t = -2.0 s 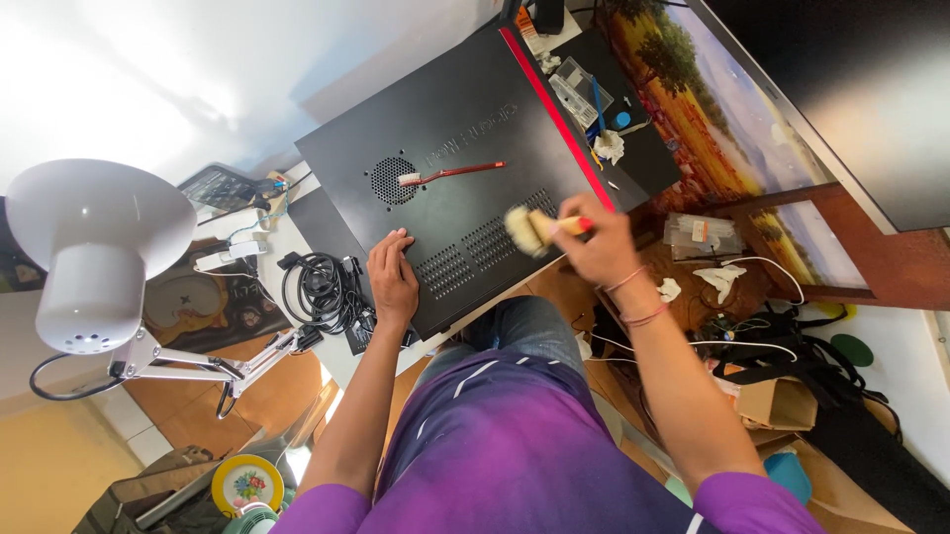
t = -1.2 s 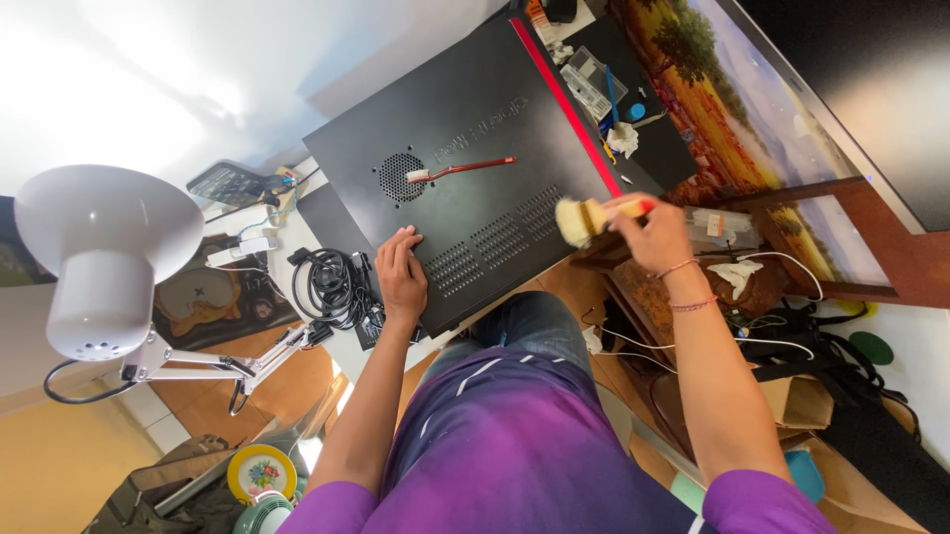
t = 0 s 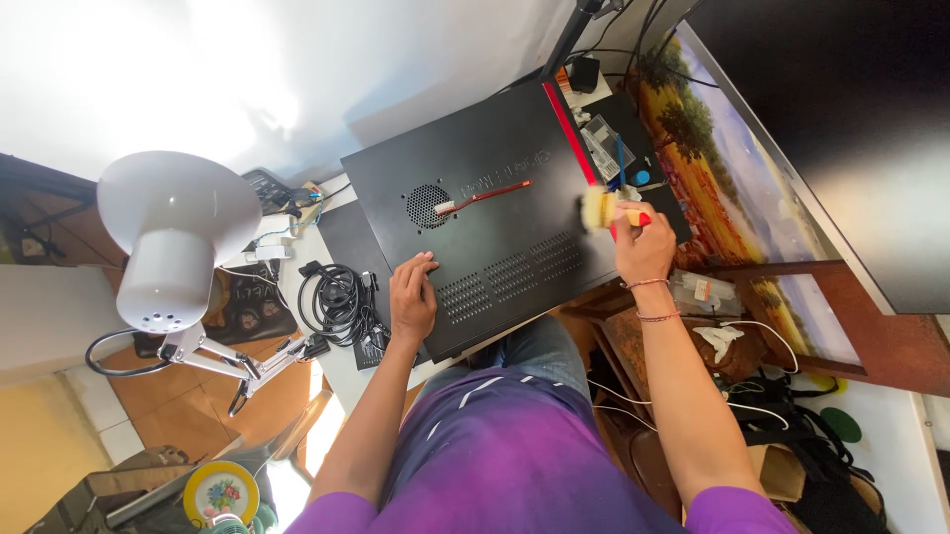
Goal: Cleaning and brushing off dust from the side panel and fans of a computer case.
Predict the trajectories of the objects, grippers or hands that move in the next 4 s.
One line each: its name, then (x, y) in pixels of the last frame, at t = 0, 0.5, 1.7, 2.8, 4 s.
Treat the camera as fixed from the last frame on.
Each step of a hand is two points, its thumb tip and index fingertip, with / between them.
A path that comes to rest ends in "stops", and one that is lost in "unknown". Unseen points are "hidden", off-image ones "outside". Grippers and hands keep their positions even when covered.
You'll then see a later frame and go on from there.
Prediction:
wide wooden paintbrush: (612, 212) (626, 178) (593, 149) (575, 152) (635, 153)
red toothbrush: (484, 196) (484, 196) hidden hidden (626, 159)
grey and yellow microfiber cloth: hidden hidden hidden (651, 160) (642, 209)
left hand: (424, 276)/(433, 265) (425, 276)/(434, 263) (573, 182)/(569, 156) (590, 182)/(564, 167) (643, 196)/(628, 172)
right hand: (620, 212)/(622, 207) (632, 187)/(633, 174) (601, 197)/(594, 160) (647, 163)/(662, 137) (623, 180)/(614, 191)

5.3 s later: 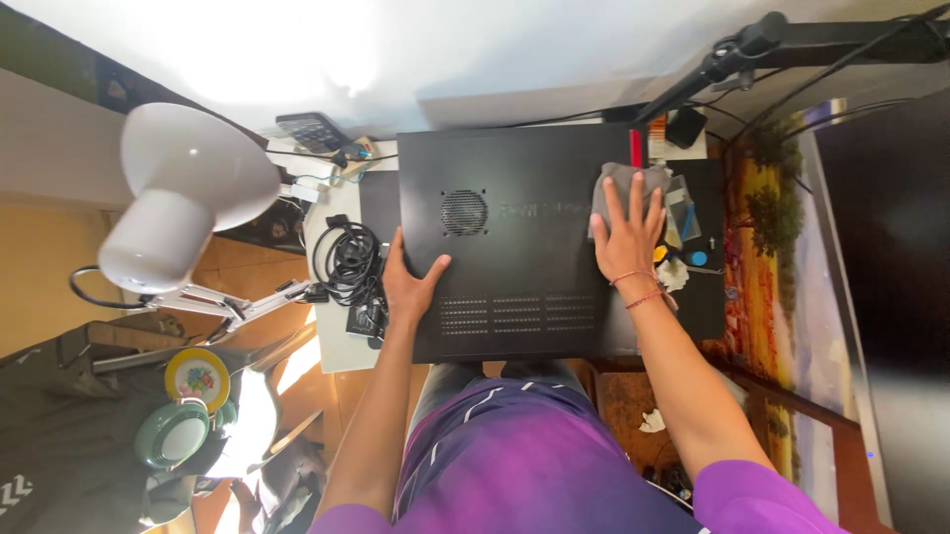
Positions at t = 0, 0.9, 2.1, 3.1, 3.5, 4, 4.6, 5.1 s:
grey and yellow microfiber cloth: (628, 197) (447, 144) (494, 135) (445, 198) (405, 183) (603, 211) (588, 220) (461, 222)
left hand: (447, 258)/(397, 228) (439, 260)/(386, 226) (427, 269)/(397, 231) (429, 276)/(403, 236) (430, 275)/(412, 245) (433, 270)/(413, 252) (435, 276)/(406, 246) (431, 293)/(395, 235)
right hand: (593, 221)/(606, 182) (469, 169)/(445, 147) (503, 160)/(501, 129) (426, 225)/(422, 190) (424, 206)/(416, 173) (566, 234)/(588, 197) (548, 239)/(570, 202) (442, 248)/(450, 211)

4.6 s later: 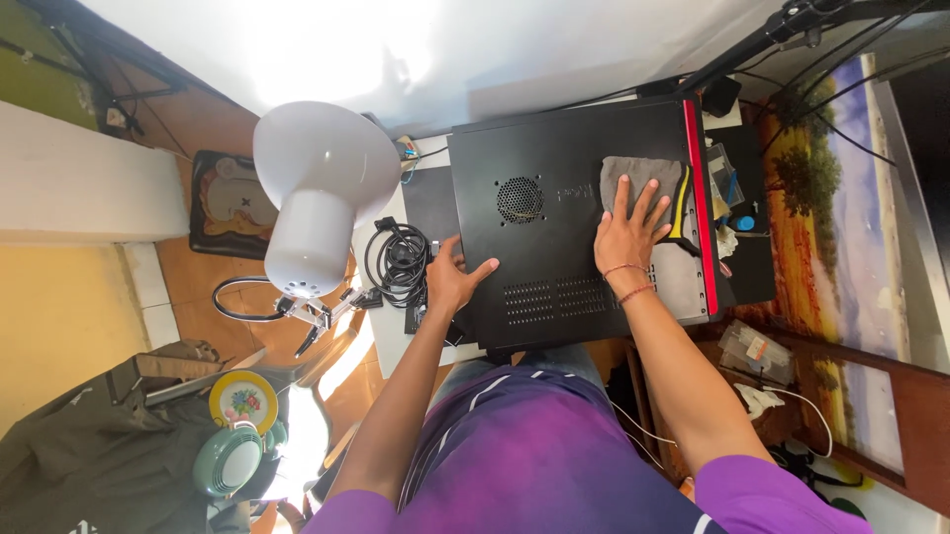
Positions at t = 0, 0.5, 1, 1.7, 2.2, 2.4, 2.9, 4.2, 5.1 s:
grey and yellow microfiber cloth: (644, 194) (517, 209) (635, 172) (524, 257) (656, 220) (679, 266) (514, 275) (624, 292) (457, 317)
left hand: (497, 265)/(459, 239) (497, 282)/(455, 228) (507, 302)/(486, 244) (508, 308)/(477, 238) (503, 305)/(483, 247) (503, 300)/(501, 258) (481, 272)/(480, 243) (632, 319)/(638, 290) (469, 319)/(457, 301)
right hand: (603, 218)/(624, 178) (498, 237)/(506, 198) (640, 204)/(639, 168) (519, 280)/(519, 244) (652, 250)/(666, 210) (639, 287)/(656, 252) (503, 311)/(500, 273) (659, 283)/(657, 242) (645, 282)/(637, 233)

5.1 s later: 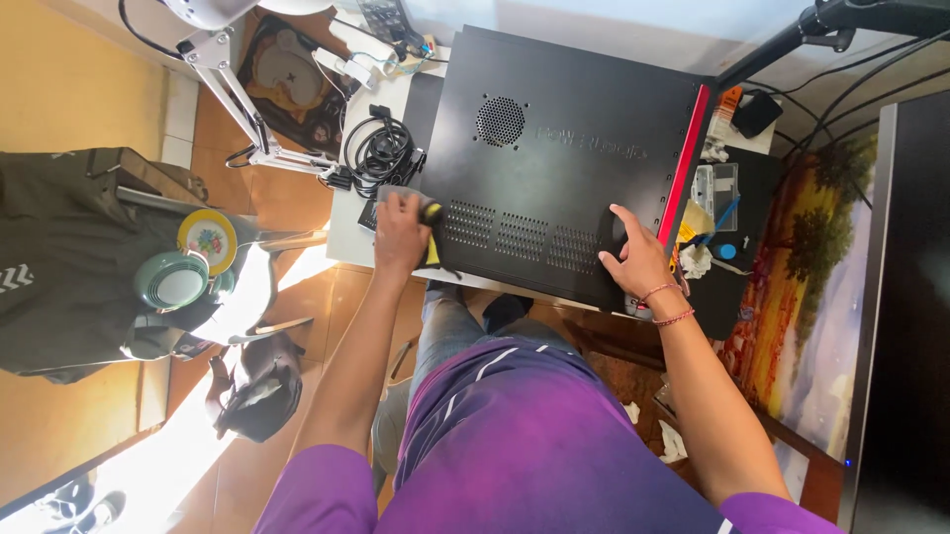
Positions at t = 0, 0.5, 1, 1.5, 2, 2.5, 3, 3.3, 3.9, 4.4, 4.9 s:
grey and yellow microfiber cloth: (411, 220) (486, 218) (431, 200) (452, 193) (483, 123) (486, 121) (549, 205) (553, 220) (716, 277) (728, 271) (728, 271)
left hand: (422, 228)/(416, 204) (492, 232)/(497, 209) (425, 196)/(419, 177) (446, 180)/(428, 164) (468, 103)/(450, 89) (475, 101)/(464, 86) (530, 199)/(536, 196) (523, 213)/(535, 191) (562, 241)/(571, 223) (639, 220)/(647, 187) (502, 177)/(489, 151)
right hand: (602, 257)/(613, 205) (603, 255)/(615, 202) (606, 256)/(620, 202) (610, 257)/(632, 203) (610, 266)/(629, 217) (616, 272)/(638, 223) (509, 227)/(537, 188) (522, 245)/(544, 212) (721, 277)/(734, 292) (719, 221)/(725, 210) (671, 207)/(679, 174)

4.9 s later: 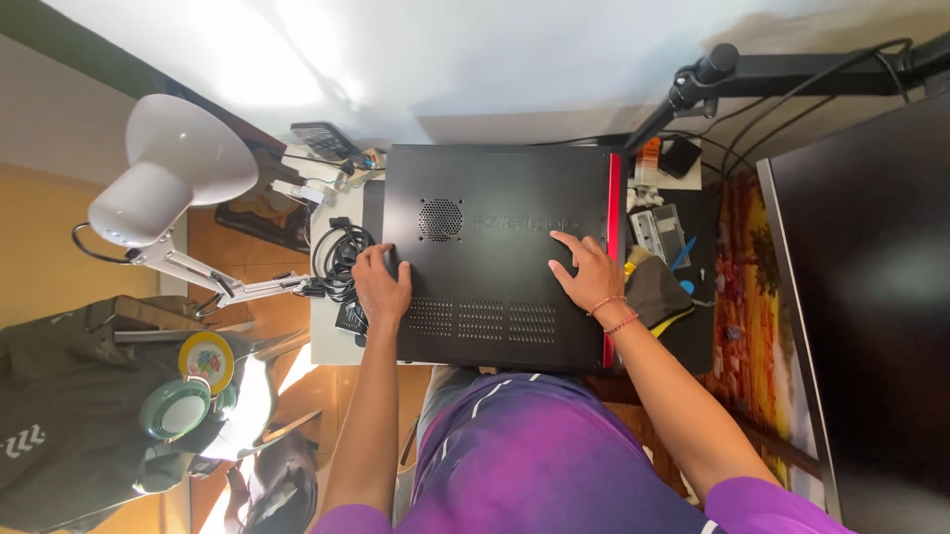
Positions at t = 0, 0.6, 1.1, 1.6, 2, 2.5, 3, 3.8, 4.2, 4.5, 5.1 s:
black computer case side panel: (496, 255) (491, 256) (478, 260) (488, 252) (493, 251) (501, 182) (494, 241) (495, 258) (488, 258) stops
left hand: (405, 265)/(388, 246) (379, 235)/(386, 242) (354, 226)/(364, 235) (344, 238)/(356, 217) (346, 244)/(357, 209) (329, 189)/(334, 205) (377, 209)/(369, 227) (384, 227)/(375, 233) (381, 227)/(370, 230) (405, 251)/(402, 249) (431, 317)/(440, 307)
right hand: (553, 266)/(554, 236) (570, 259)/(606, 233) (570, 256)/(588, 245) (590, 282)/(582, 265) (608, 265)/(599, 250) (620, 212)/(628, 215) (594, 227)/(621, 216) (587, 252)/(602, 237) (578, 242)/(579, 231) (513, 267)/(511, 258) (498, 333)/(501, 325)

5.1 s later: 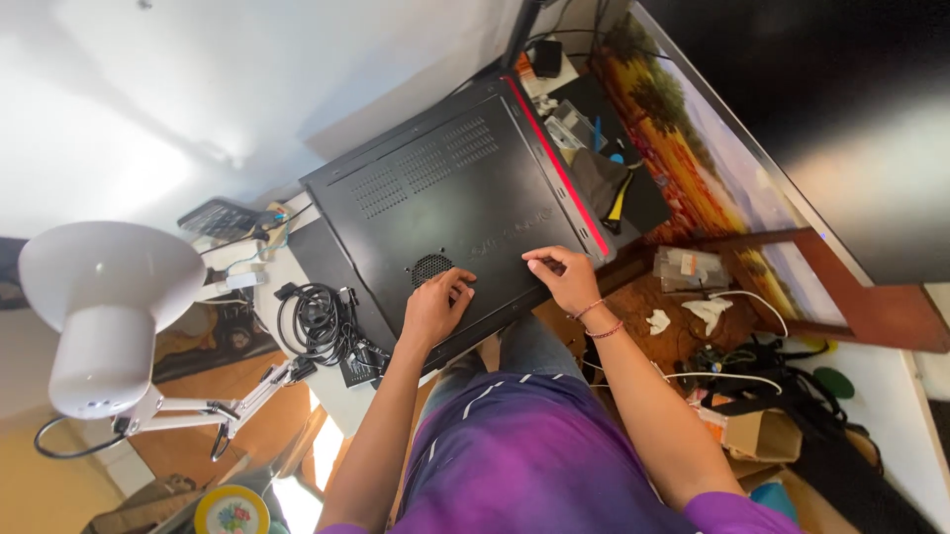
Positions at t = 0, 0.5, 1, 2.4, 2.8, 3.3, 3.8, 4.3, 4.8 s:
wide wooden paintbrush: hidden hidden (612, 146) (612, 146) (612, 146) (612, 146) (580, 164) (578, 167) (621, 98)
grey and yellow microfiber cloth: (600, 184) (600, 184) (619, 175) (546, 170) stops
left hand: (470, 292)/(470, 279) (520, 274)/(520, 259) (592, 222)/(589, 210) (559, 179)/(548, 170) (555, 188)/(550, 184) (551, 190)/(547, 185) (558, 212)/(553, 207) (557, 216)/(553, 210) (596, 172)/(590, 168)
right hand: (532, 263)/(528, 257) (611, 208)/(611, 188) (620, 174)/(629, 134) (616, 168)/(616, 168) (622, 197)/(621, 188) (625, 141)/(628, 138) (579, 185)/(587, 185) (582, 188)/(586, 187) (633, 125)/(626, 128)

